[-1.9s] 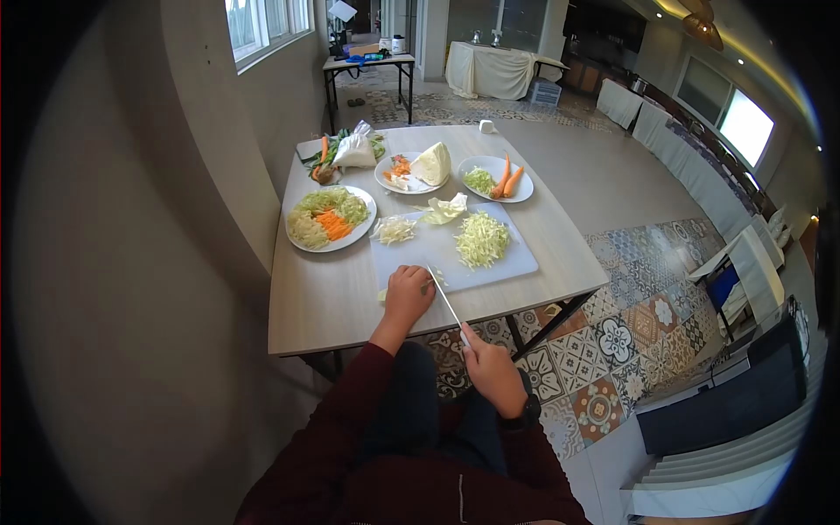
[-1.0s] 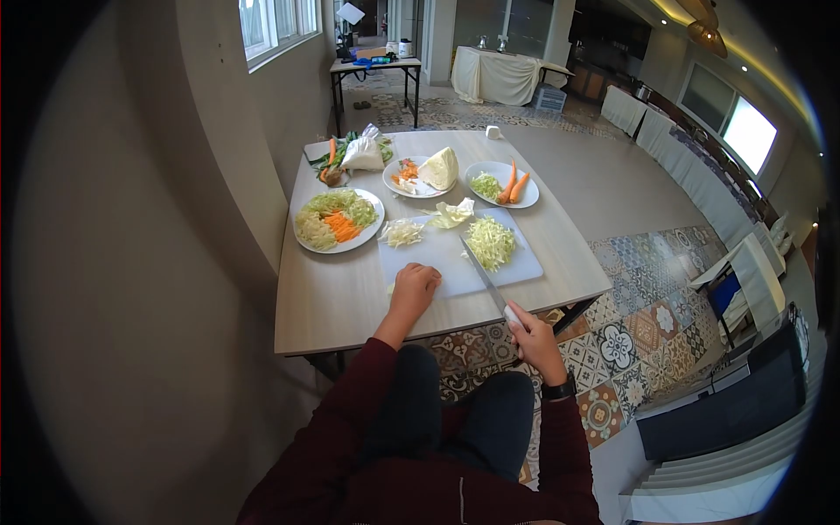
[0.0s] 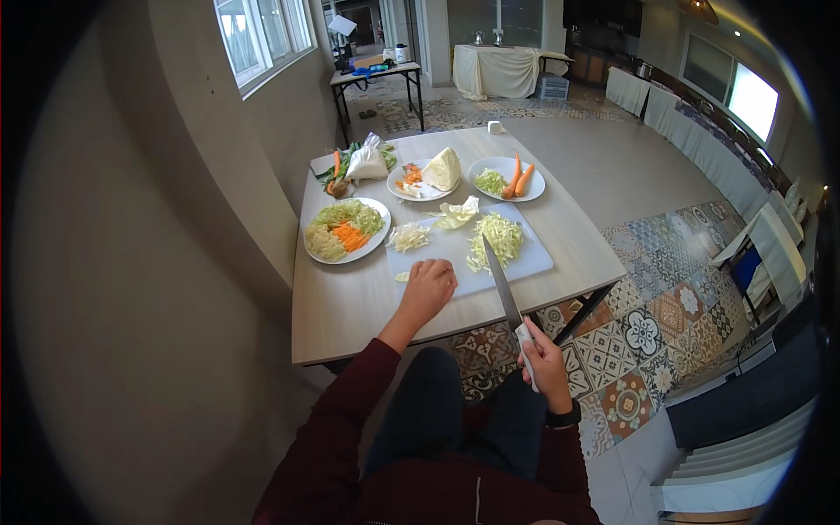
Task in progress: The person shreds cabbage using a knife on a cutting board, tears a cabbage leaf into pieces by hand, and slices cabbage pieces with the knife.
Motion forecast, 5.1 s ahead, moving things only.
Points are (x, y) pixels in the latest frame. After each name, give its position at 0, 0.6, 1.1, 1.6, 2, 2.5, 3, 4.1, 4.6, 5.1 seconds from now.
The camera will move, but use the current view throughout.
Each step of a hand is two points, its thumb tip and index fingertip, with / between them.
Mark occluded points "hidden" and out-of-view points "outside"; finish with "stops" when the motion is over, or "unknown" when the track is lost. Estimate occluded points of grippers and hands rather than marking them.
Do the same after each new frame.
white-handled kitchen knife: (509, 306) (516, 302) (498, 294) (467, 284) (456, 284) (472, 299) (483, 310) (479, 307) (478, 314) (471, 300)
flat strip of cabbage leaf: (403, 277) (403, 277) (403, 277) (403, 277) (403, 277) (403, 277) (403, 277) (435, 259) stops
left hand: (453, 284)/(450, 282) (408, 235)/(409, 235) (448, 237)/(441, 234) (438, 226)/(440, 234) (421, 225)/(423, 230) (410, 238)/(407, 240) (426, 236)/(423, 239) (442, 281)/(447, 273) stops
right hand: (524, 343)/(525, 319) (528, 348)/(530, 323) (510, 332)/(512, 309) (483, 317)/(482, 296) (470, 317)/(470, 296) (482, 338)/(486, 315) (495, 354)/(500, 329) (494, 346)/(495, 320) (491, 352)/(492, 327) (484, 336)/(484, 313)

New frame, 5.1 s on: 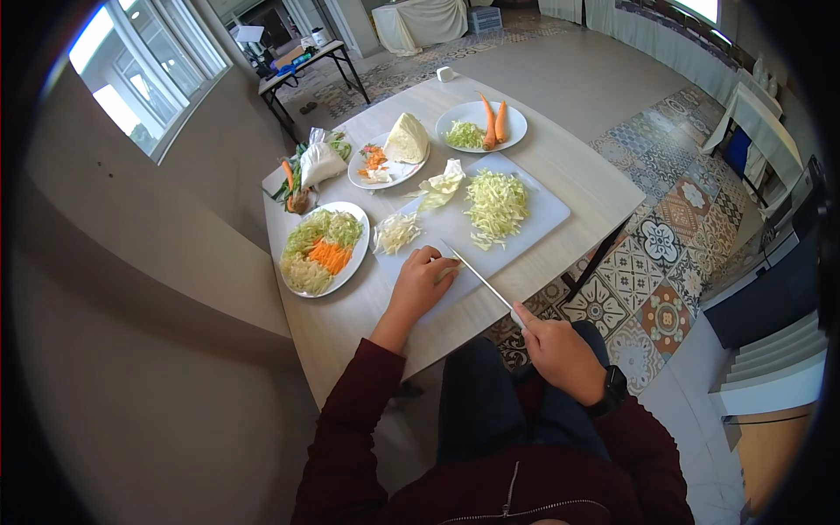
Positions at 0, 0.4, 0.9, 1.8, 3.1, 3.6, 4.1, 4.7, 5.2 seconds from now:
white-handled kitchen knife: (496, 294) (507, 313) (515, 315) (520, 323) (499, 311) (502, 311) (508, 319) (487, 298) (503, 289)
right hand: (526, 334)/(517, 304) (540, 363)/(532, 329) (543, 358)/(534, 326) (552, 367)/(541, 335) (531, 357)/(524, 324) (537, 359)/(528, 326) (541, 366)/(533, 334) (514, 339)/(508, 308) (537, 333)/(527, 302)

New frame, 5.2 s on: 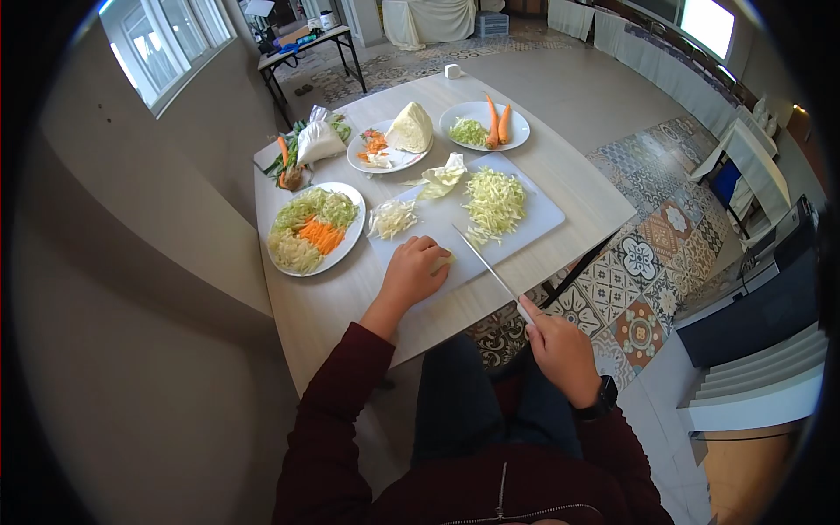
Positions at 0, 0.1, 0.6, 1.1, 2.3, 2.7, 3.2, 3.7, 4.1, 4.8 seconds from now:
white-handled kitchen knife: (501, 282) (507, 280) (510, 278) (497, 299) (490, 299) (494, 298) (485, 293) (491, 300) (484, 291) (491, 302)
right hand: (531, 328)/(524, 297) (533, 324)/(528, 292) (537, 325)/(532, 293) (526, 343)/(518, 311) (520, 346)/(513, 315) (521, 336)/(514, 306) (516, 335)/(509, 305) (527, 344)/(520, 315) (514, 333)/(507, 303) (516, 345)/(505, 314)

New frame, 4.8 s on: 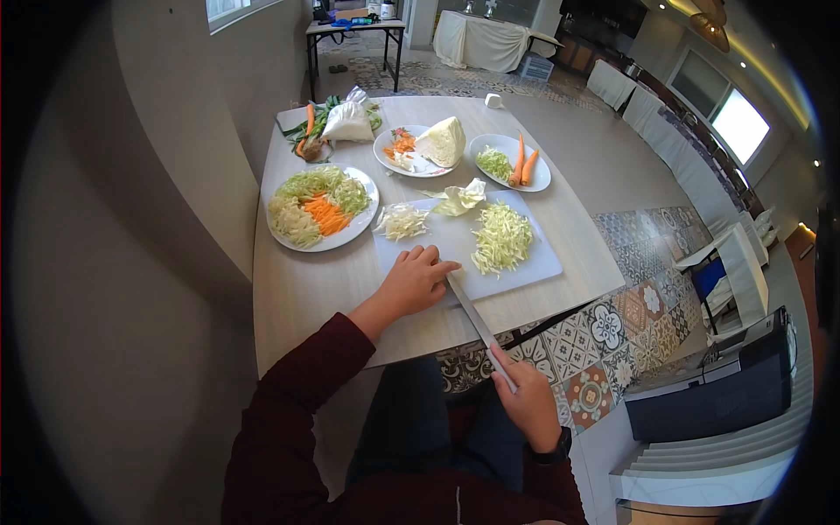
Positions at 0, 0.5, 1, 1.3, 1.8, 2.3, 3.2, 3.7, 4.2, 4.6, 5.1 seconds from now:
white-handled kitchen knife: (483, 331) (518, 304) (525, 307) (509, 316) (487, 328) (486, 333) (474, 318) stops
right hand: (496, 377)/(494, 345) (536, 342)/(537, 319) (544, 341)/(540, 319) (528, 362)/(528, 333) (509, 381)/(510, 348) (507, 389)/(509, 357) (489, 366)/(493, 336) (497, 371)/(497, 340) (498, 366)/(501, 336) (495, 374)/(498, 345) (493, 370)/(493, 342)

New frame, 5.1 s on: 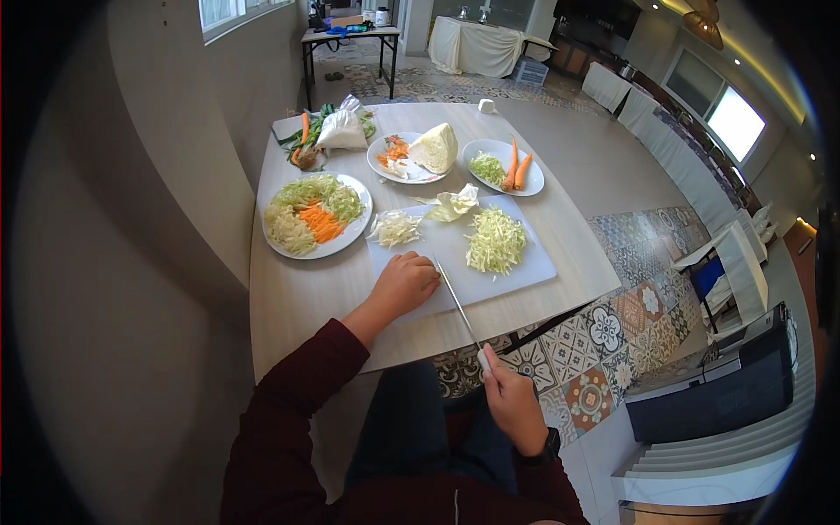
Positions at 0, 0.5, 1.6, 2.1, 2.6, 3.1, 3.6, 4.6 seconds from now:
white-handled kitchen knife: (469, 327) (467, 328) (472, 325) (467, 327) (472, 334) (456, 316) (467, 312) (466, 336)

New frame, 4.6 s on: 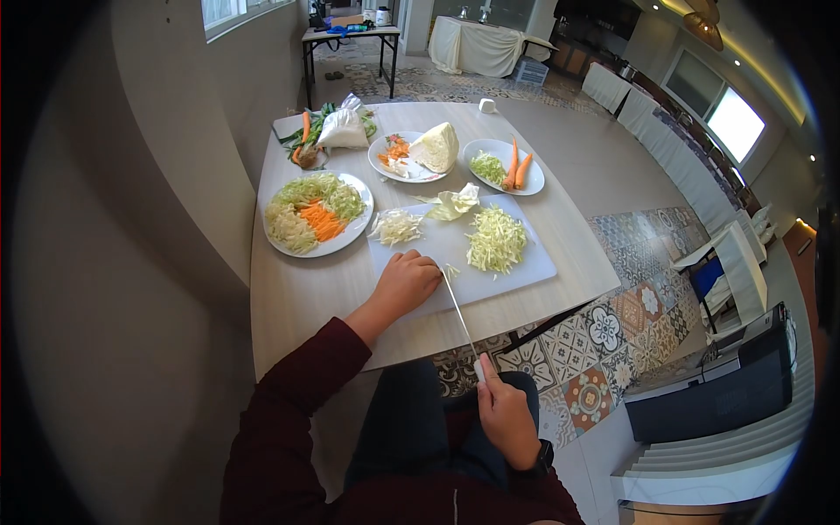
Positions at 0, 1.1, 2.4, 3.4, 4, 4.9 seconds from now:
white-handled kitchen knife: (467, 335) (478, 334) (496, 341) (511, 343) (514, 328) (532, 312)
flat strip of cabbage leaf: hidden hidden hidden (437, 276) (426, 259) (443, 278)
left hand: (436, 280)/(436, 279) (434, 280)/(433, 279) (447, 281)/(446, 275) (429, 274)/(430, 260) (424, 265)/(424, 253) (440, 276)/(437, 267)
right hand: (480, 385)/(485, 354) (500, 379)/(501, 350) (513, 389)/(514, 363) (534, 393)/(536, 366) (539, 376)/(540, 349) (538, 359)/(534, 345)

